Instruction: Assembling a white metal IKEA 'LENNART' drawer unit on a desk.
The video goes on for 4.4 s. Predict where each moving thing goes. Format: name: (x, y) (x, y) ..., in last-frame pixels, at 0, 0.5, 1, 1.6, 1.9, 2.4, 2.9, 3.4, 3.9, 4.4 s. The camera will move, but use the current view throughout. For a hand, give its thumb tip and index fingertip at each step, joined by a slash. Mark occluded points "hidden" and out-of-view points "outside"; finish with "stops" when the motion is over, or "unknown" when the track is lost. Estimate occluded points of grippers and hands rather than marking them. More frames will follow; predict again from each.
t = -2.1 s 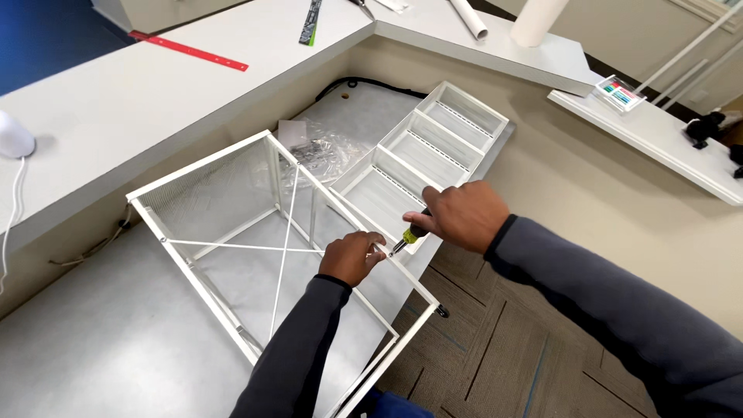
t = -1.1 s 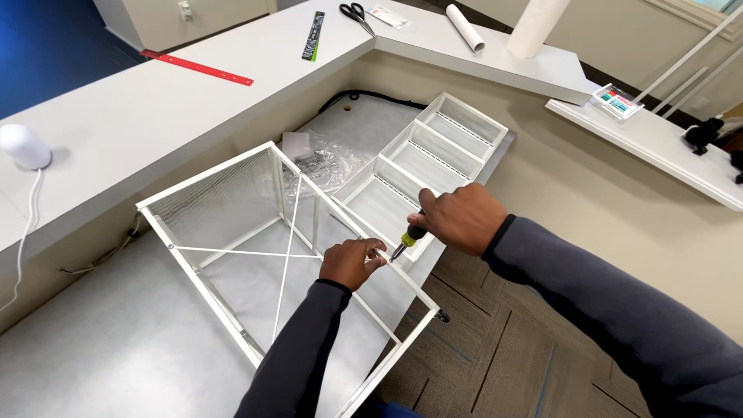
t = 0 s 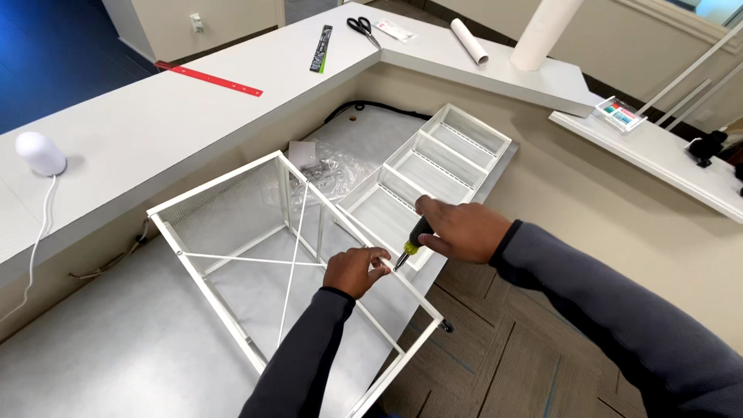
right hand: (419, 237)/(433, 220) (415, 238)/(424, 220) (422, 236)/(431, 218) (423, 241)/(427, 218) (422, 238)/(431, 215) (419, 233)/(416, 207) (420, 239)/(438, 223) (427, 244)/(437, 226) (421, 237)/(433, 220) (412, 232)/(426, 212)

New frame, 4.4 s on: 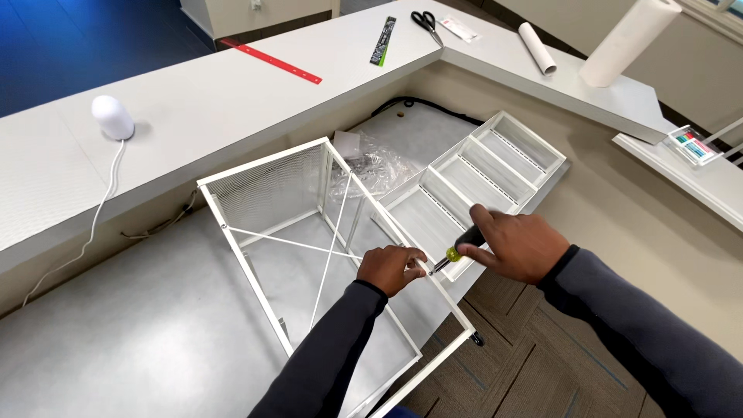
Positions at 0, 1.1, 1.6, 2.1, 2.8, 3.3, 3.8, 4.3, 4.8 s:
black and yellow-green screwdriver: (457, 250) (450, 257) (460, 260) (466, 278) (394, 142) (374, 141) stops
left hand: (423, 272)/(423, 261) (420, 268)/(421, 258) (421, 268)/(421, 255) (324, 252)/(333, 218) (332, 242)/(330, 217) stops
right hand: (464, 248)/(480, 228) (455, 262)/(461, 245) (464, 261)/(468, 248) (498, 268)/(488, 269) (403, 134)/(407, 123) (379, 133)/(378, 119) (377, 131)/(376, 119) (377, 129)/(376, 118) (375, 129)/(368, 118)

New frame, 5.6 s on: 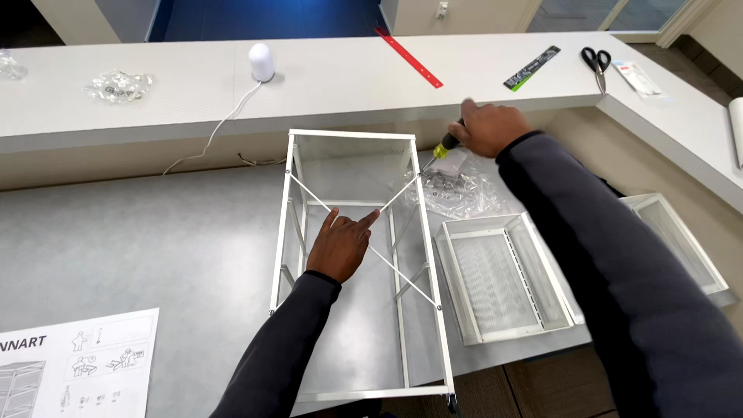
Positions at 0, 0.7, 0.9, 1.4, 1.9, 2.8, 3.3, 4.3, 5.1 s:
black and yellow-green screwdriver: (443, 147) (434, 152) (431, 144) (434, 151) (438, 148) (305, 276) (272, 295) (267, 295) (266, 297)
left hand: (367, 234)/(375, 215) (362, 237)/(375, 215) (363, 235)/(375, 215) (363, 237)/(376, 216) (365, 233)/(376, 213) (338, 356)/(337, 346) (343, 358)/(334, 358) (347, 359)/(336, 362) (348, 361)/(337, 361)
right hand: (454, 120)/(469, 107) (433, 125)/(454, 122) (432, 129)/(442, 112) (433, 136)/(456, 121) (434, 132)/(459, 121) (306, 264)/(321, 244) (263, 295)/(282, 275) (263, 290)/(281, 272) (262, 289)/(287, 273)

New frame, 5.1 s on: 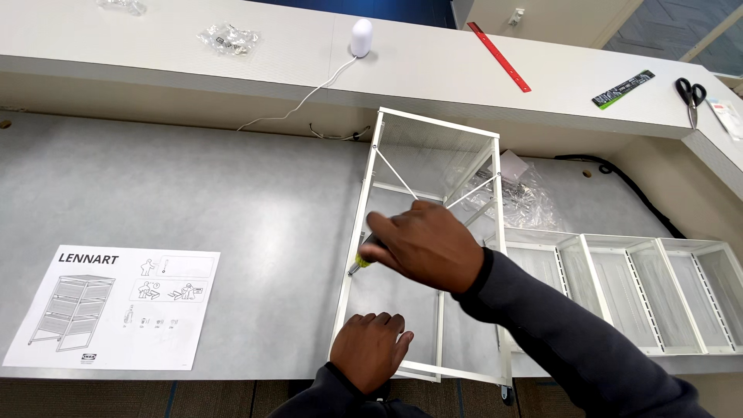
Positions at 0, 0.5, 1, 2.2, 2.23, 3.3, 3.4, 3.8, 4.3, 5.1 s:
white metal drawer unit frame: (425, 247) (426, 246) (426, 247) (421, 237) (421, 235) (419, 239) (417, 241) (417, 241) (419, 240) (420, 233)
left hand: (409, 334)/(396, 333) (411, 335)/(398, 334) (414, 339)/(399, 337) (417, 372)/(411, 364) (416, 371)/(411, 364) (412, 379)/(413, 372) (411, 379)/(413, 370) (405, 379)/(411, 374) (408, 380)/(413, 374) (407, 369)/(415, 353)
right hand: (364, 247)/(388, 237) (373, 253)/(378, 220) (358, 245)/(380, 233) (372, 255)/(405, 248) (371, 251)/(407, 249) (367, 258)/(367, 227) (360, 256)/(381, 237) (372, 259)/(378, 232) (367, 265)/(387, 249) (370, 226)/(405, 227)

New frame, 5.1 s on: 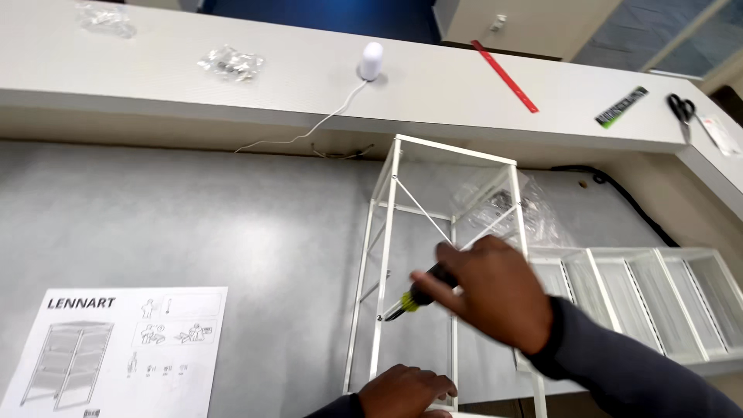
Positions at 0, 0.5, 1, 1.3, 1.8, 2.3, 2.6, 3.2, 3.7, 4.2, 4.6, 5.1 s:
black and yellow-green screwdriver: (418, 296) (428, 152) (423, 150) (422, 150) (421, 152) (414, 151) (410, 147) (414, 150) (525, 149) (540, 252) (446, 210) (437, 203)
left hand: (450, 415)/(452, 394) (421, 331)/(430, 325) (423, 334)/(429, 326) (424, 334)/(429, 327) (423, 334)/(428, 328) (422, 332)/(426, 330) (423, 333)/(427, 331) (414, 317)/(420, 305) (397, 303)/(382, 275) (401, 268)/(398, 259) (413, 270)/(411, 263) (421, 269)/(416, 263)
right hand: (416, 278)/(451, 277) (436, 144)/(445, 138) (426, 143)/(437, 134) (425, 144)/(435, 134) (424, 144)/(434, 134) (415, 142)/(429, 129) (410, 138)/(427, 124) (409, 141)/(440, 128) (542, 168)/(536, 168) (510, 249)/(513, 256) (431, 221)/(446, 229) (420, 210)/(435, 217)

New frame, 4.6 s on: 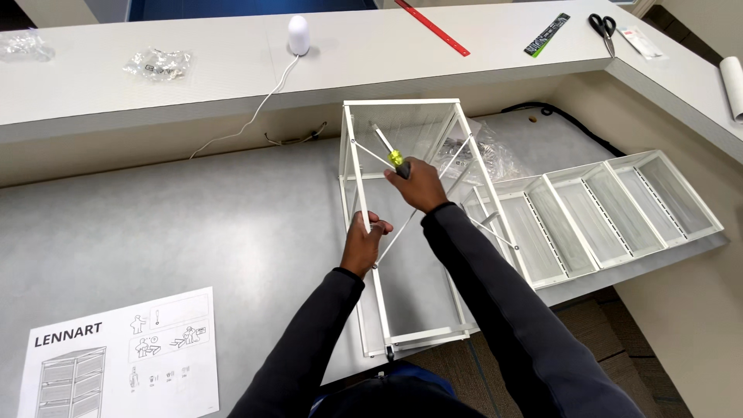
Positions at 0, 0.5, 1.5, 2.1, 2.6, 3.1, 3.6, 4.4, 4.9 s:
black and yellow-green screwdriver: (397, 160) (388, 157) outside (684, 204) (449, 294) (438, 252) (455, 228) (377, 317) (239, 321)
white metal drawer unit frame: (420, 218) (428, 216) (524, 215) (412, 187) (341, 173) (348, 146) (390, 131) (428, 143) (428, 143)
left hand: (379, 224)/(376, 219) (386, 221)/(381, 217) (399, 84)/(395, 59) (440, 15)/(429, 63) (351, 22)/(324, 62) (390, 61)/(381, 97) (457, 122)/(453, 135) (369, 309)/(368, 307) (247, 321)/(237, 314)
right hand: (385, 174)/(401, 179) (373, 166)/(390, 171) (741, 240)/(709, 242) (650, 182)/(644, 188) (427, 299)/(426, 297) (417, 252)/(428, 253) (436, 218)/(448, 222) (379, 304)/(374, 305) (379, 344)/(380, 351)

